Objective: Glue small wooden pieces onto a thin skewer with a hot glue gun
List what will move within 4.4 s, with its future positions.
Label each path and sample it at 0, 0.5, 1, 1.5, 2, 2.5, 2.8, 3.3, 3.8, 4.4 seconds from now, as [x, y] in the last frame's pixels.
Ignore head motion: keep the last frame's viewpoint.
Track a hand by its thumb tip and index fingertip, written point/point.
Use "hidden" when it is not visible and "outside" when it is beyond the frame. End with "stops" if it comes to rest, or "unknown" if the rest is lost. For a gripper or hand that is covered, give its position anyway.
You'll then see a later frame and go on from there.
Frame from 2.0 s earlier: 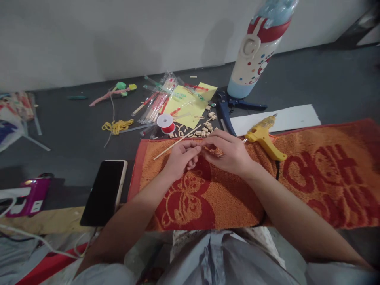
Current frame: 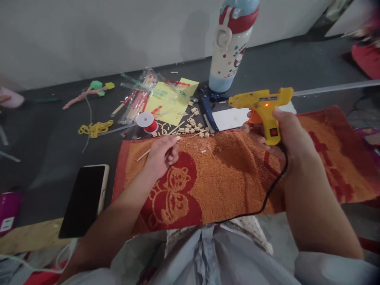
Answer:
yellow hot glue gun: [265, 107] [210, 120] [203, 127] [205, 129] [204, 128] [204, 128] [205, 128] [207, 129] stops
left hand: [180, 139]/[180, 141] [172, 134]/[170, 140] [175, 135]/[173, 139] [176, 136]/[174, 140] stops
right hand: [266, 109]/[249, 117] [220, 132]/[214, 140] [214, 143]/[213, 151] [215, 145]/[216, 153] [215, 144]/[213, 151] [215, 144]/[213, 152] stops

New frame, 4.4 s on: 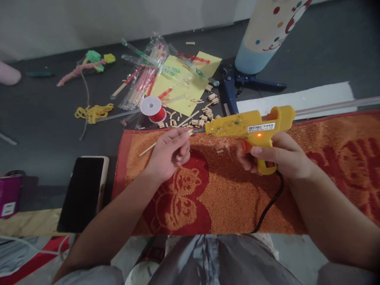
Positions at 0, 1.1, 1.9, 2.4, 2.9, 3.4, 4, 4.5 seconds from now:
yellow hot glue gun: [255, 131] [280, 120] [273, 126] stops
small bundle of glued wooden pieces: [191, 132] [191, 133] [202, 144] [202, 144] [198, 138] [195, 135] [195, 136] [200, 140]
tiny cut wooden stick piece: hidden hidden hidden hidden [211, 131] [208, 142] [209, 142] [203, 142]
left hand: [193, 134]/[191, 135] [193, 134]/[192, 138] [203, 145]/[200, 146] [203, 145]/[201, 147] [198, 141]/[196, 142] [196, 136]/[194, 136] [198, 138]/[193, 138] [205, 142]/[199, 142]
right hand: [249, 151]/[245, 160] [277, 136]/[295, 120] [216, 98]/[216, 100] [202, 98]/[202, 99] [222, 132]/[211, 129] [219, 145]/[209, 140] [212, 144]/[214, 137] [212, 142]/[208, 143]

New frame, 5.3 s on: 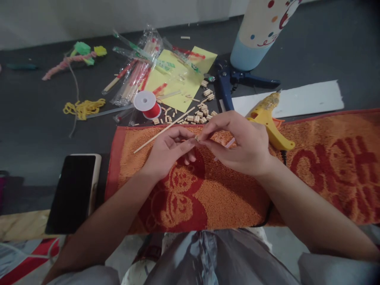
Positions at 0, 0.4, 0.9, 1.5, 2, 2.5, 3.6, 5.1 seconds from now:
small bundle of glued wooden pieces: [197, 139] [196, 146] [199, 154] [198, 149] [196, 139] [197, 142] [198, 147] [197, 139]
left hand: [202, 140]/[193, 140] [195, 152]/[198, 143] [194, 160]/[199, 152] [196, 155]/[200, 148] [200, 136]/[191, 141] [202, 140]/[190, 146] [197, 155]/[197, 143] [201, 142]/[195, 140]
right hand: [207, 137]/[203, 139] [202, 146]/[205, 149] [202, 158]/[205, 162] [202, 151]/[203, 158] [203, 137]/[201, 142] [204, 139]/[201, 147] [201, 150]/[203, 153] [206, 136]/[201, 141]

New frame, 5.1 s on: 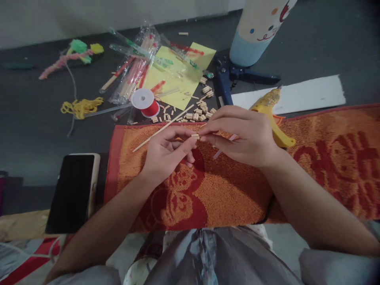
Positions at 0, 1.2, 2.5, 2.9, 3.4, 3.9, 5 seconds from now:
small bundle of glued wooden pieces: [195, 137] [158, 112] [193, 137] [197, 139] [197, 143] [198, 146] [199, 143]
left hand: [200, 139]/[194, 137] [158, 109]/[158, 117] [199, 141]/[191, 136] [199, 145]/[196, 139] [197, 144]/[197, 145] [196, 148]/[195, 149] [199, 147]/[200, 140]
right hand: [205, 133]/[200, 139] [233, 111]/[236, 118] [206, 134]/[196, 132] [205, 137]/[198, 139] [202, 144]/[197, 144] [204, 143]/[200, 146] [208, 142]/[204, 141]

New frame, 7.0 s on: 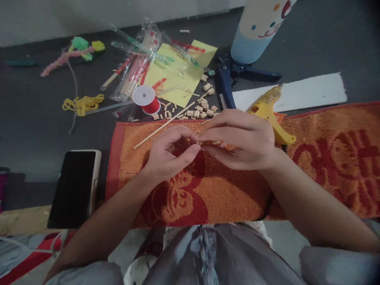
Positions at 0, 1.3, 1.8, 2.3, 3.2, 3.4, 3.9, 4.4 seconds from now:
yellow hot glue gun: [267, 109] [267, 109] [267, 109] [267, 109] [267, 112] [266, 111] [324, 97] outside
small bundle of glued wooden pieces: [198, 143] [199, 140] [199, 139] [197, 136] [199, 136] [199, 135] [197, 134] [182, 119]
left hand: [199, 145]/[198, 144] [206, 139]/[199, 138] [202, 139]/[197, 139] [199, 137]/[194, 138] [198, 137]/[196, 137] [198, 138]/[196, 137] [199, 136]/[195, 136] [184, 120]/[180, 120]
right hand: [203, 144]/[197, 143] [204, 142]/[194, 139] [204, 140]/[198, 141] [209, 136]/[197, 127] [267, 130]/[277, 121] [261, 127]/[276, 121] [312, 105]/[301, 117] outside/[358, 115]

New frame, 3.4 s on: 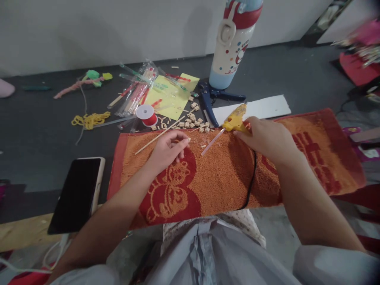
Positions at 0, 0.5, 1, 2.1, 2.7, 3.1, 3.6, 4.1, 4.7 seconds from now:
yellow hot glue gun: [236, 120] [267, 110] [315, 108] [344, 100] [294, 104] [224, 109] [206, 115] [206, 118] [206, 119]
small bundle of glued wooden pieces: [189, 139] [188, 138] [176, 128] [178, 126] [181, 127] [172, 126] [196, 146] [197, 150] [199, 153]
left hand: [188, 141]/[187, 141] [189, 140]/[186, 140] [178, 128]/[174, 129] [179, 128]/[176, 127] [182, 128]/[177, 128] [174, 125]/[173, 129] [196, 152]/[194, 147] [201, 150]/[194, 154] [202, 152]/[198, 156]
right hand: [236, 133]/[247, 128] [265, 116]/[262, 125] [309, 117]/[296, 122] [337, 106]/[327, 104] [276, 113]/[262, 115] [219, 114]/[208, 123] [195, 146]/[201, 142] [194, 152]/[199, 147] [196, 156]/[199, 147]

